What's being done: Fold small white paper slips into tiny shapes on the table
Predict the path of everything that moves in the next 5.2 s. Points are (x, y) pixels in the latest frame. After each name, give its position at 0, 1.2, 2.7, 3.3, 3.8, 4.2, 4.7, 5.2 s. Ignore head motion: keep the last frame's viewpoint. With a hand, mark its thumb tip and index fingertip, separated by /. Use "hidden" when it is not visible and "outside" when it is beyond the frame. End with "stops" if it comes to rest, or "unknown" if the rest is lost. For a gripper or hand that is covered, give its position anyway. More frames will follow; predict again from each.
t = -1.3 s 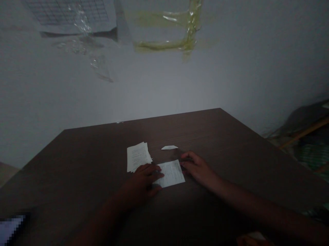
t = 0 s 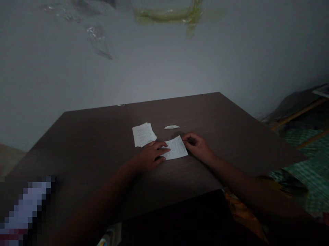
white printed paper slip: (174, 148) (171, 152) (167, 153) stops
left hand: (164, 158)/(171, 152) (166, 160)/(166, 151) (159, 159)/(163, 153) (156, 158)/(163, 154) (156, 159)/(163, 154) (156, 159)/(163, 151) (154, 157)/(162, 150) (158, 156)/(163, 150)
right hand: (181, 141)/(182, 141) (177, 154)/(174, 152) (172, 159)/(168, 156) stops

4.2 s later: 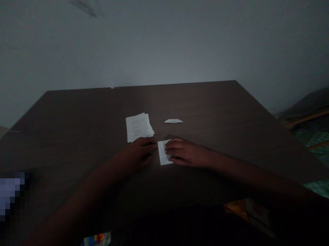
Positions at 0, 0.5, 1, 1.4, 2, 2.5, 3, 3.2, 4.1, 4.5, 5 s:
left hand: (151, 157)/(160, 148) (149, 156)/(159, 148) (154, 155)/(160, 148) (155, 154)/(160, 149) (159, 156)/(159, 149) (159, 156)/(162, 151) (158, 156)/(161, 151) (158, 155)/(161, 150) (161, 152)/(162, 145) (166, 156)/(165, 145) (166, 157)/(165, 146)
right hand: (169, 160)/(165, 159) (169, 161)/(166, 159) (169, 161)/(165, 158) (169, 161)/(165, 159) (168, 161)/(164, 158) (169, 157)/(166, 158) (171, 146)/(170, 147) (171, 143)/(169, 145) (172, 158)/(168, 145) (169, 155)/(173, 146) (174, 148)/(176, 140)

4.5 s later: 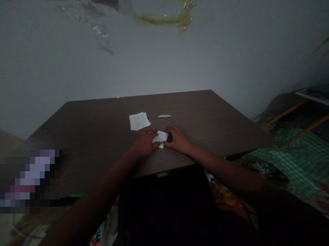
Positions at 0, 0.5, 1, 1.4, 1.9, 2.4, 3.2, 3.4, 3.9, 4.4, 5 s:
white printed paper slip: (161, 138) (161, 139) (162, 138) (161, 136) (163, 137) (159, 126) (155, 128) (155, 124) (155, 124) (155, 123) (157, 127)
left hand: (160, 143)/(159, 136) (160, 143)/(160, 136) (159, 142)/(160, 136) (160, 144)/(162, 140) (159, 139)/(163, 137) (154, 128)/(154, 129) (149, 129)/(149, 129) (144, 126)/(145, 126) (153, 130)/(154, 131) (143, 126)/(143, 127) (153, 128)/(155, 130)
right hand: (163, 143)/(166, 135) (166, 139)/(168, 132) (169, 133)/(170, 128) (166, 142)/(162, 137) (164, 141)/(162, 138) (157, 127)/(158, 129) (160, 126)/(156, 129) (162, 123)/(159, 126) (157, 130)/(155, 133) (162, 123)/(158, 125) (161, 125)/(158, 126)

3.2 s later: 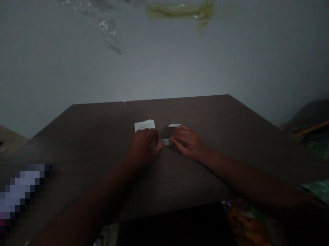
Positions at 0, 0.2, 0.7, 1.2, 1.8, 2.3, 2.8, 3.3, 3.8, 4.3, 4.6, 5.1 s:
left hand: (157, 141)/(157, 142) (152, 137)/(152, 138) (163, 144)/(164, 146) (150, 139)/(151, 140) (163, 143)/(165, 144) (167, 141)/(167, 147) (163, 139)/(164, 143) (167, 140)/(168, 144) (164, 139)/(165, 142) (168, 140)/(169, 144) (168, 141)/(169, 144) (164, 138)/(163, 142)
right hand: (172, 140)/(167, 143) (175, 137)/(171, 140) (169, 145)/(165, 148) (176, 137)/(169, 139) (173, 139)/(170, 140) (174, 138)/(173, 142) (177, 133)/(174, 132) (173, 138)/(172, 140) (177, 133)/(175, 133) (172, 141)/(172, 142) (173, 141)/(173, 141) (179, 133)/(179, 134)

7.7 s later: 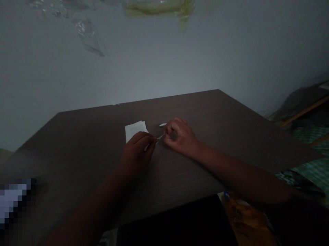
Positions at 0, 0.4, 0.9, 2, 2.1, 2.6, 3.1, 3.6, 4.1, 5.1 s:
left hand: (156, 141)/(157, 144) (151, 140)/(152, 143) (156, 142)/(157, 145) (149, 139)/(150, 142) (152, 140)/(153, 144) (155, 142)/(156, 146) (151, 140)/(152, 143) (151, 140)/(151, 143) (152, 143)/(154, 144) (151, 141)/(153, 142)
right hand: (167, 136)/(169, 137) (173, 128)/(174, 127) (161, 142)/(160, 143) (174, 127)/(175, 125) (170, 132)/(169, 131) (163, 140)/(165, 140) (169, 133)/(171, 132) (165, 136)/(162, 132) (157, 143)/(156, 144) (161, 141)/(163, 142)

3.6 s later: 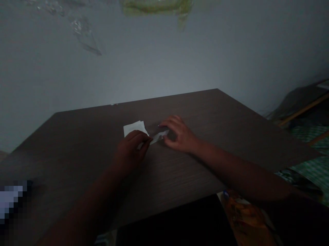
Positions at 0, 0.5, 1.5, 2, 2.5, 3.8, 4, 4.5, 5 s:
white printed paper slip: (157, 137) (157, 138) (156, 140) (157, 143) (155, 142) (155, 144) (153, 140) (158, 142) (158, 130)
right hand: (164, 135)/(160, 131) (155, 143)/(155, 143) (160, 140)/(161, 142) (157, 144)/(160, 146) (157, 143)/(157, 144) (157, 144)/(156, 147) (160, 140)/(159, 143) (158, 138)/(157, 141) (156, 141)/(153, 141)

